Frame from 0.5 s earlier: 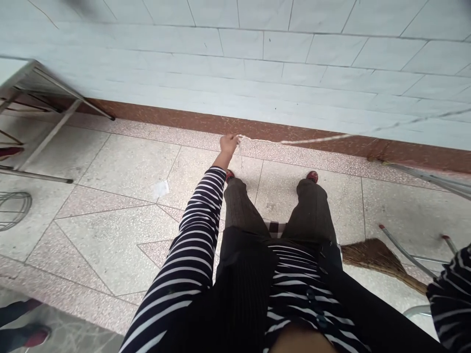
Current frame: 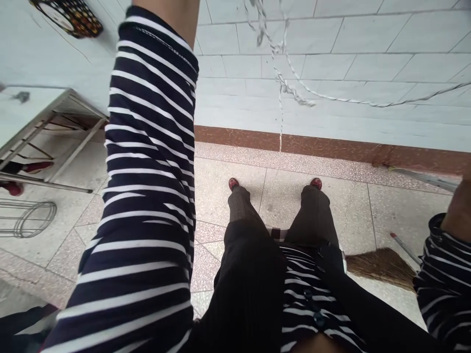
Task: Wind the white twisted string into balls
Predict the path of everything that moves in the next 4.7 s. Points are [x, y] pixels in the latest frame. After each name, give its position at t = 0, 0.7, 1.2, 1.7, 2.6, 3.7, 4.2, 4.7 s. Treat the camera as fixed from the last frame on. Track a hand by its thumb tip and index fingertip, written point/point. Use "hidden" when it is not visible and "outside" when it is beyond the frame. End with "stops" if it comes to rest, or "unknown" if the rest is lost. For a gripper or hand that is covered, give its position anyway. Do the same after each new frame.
ball of white twisted string: hidden [334, 150] [312, 165] [314, 181] [316, 180] [309, 157] [338, 163] [367, 99]

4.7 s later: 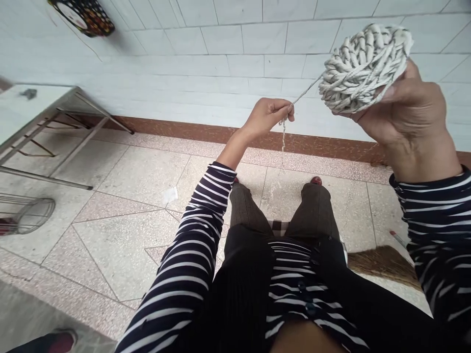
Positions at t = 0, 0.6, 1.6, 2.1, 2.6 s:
ball of white twisted string: [364, 69] [341, 68] [328, 85] [351, 60] [347, 61]
left hand: [291, 106]/[290, 113] [299, 131]/[299, 141] [288, 140]/[290, 134] [300, 147]/[300, 154] [300, 123]/[303, 114]
right hand: [364, 97]/[371, 40] [322, 104]/[366, 52] [311, 122]/[350, 67] [321, 95]/[377, 46] [319, 94]/[372, 39]

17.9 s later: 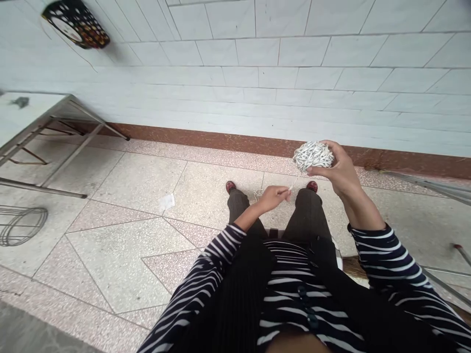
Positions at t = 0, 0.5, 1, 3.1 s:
ball of white twisted string: [313, 156] [293, 198] [299, 199] [347, 79]
left hand: [291, 192]/[288, 202] [282, 198]/[279, 205] [288, 182]/[289, 187] [283, 149]/[286, 141]
right hand: [306, 169]/[317, 145] [292, 207]/[288, 190] [305, 212]/[294, 180] [335, 106]/[342, 59]

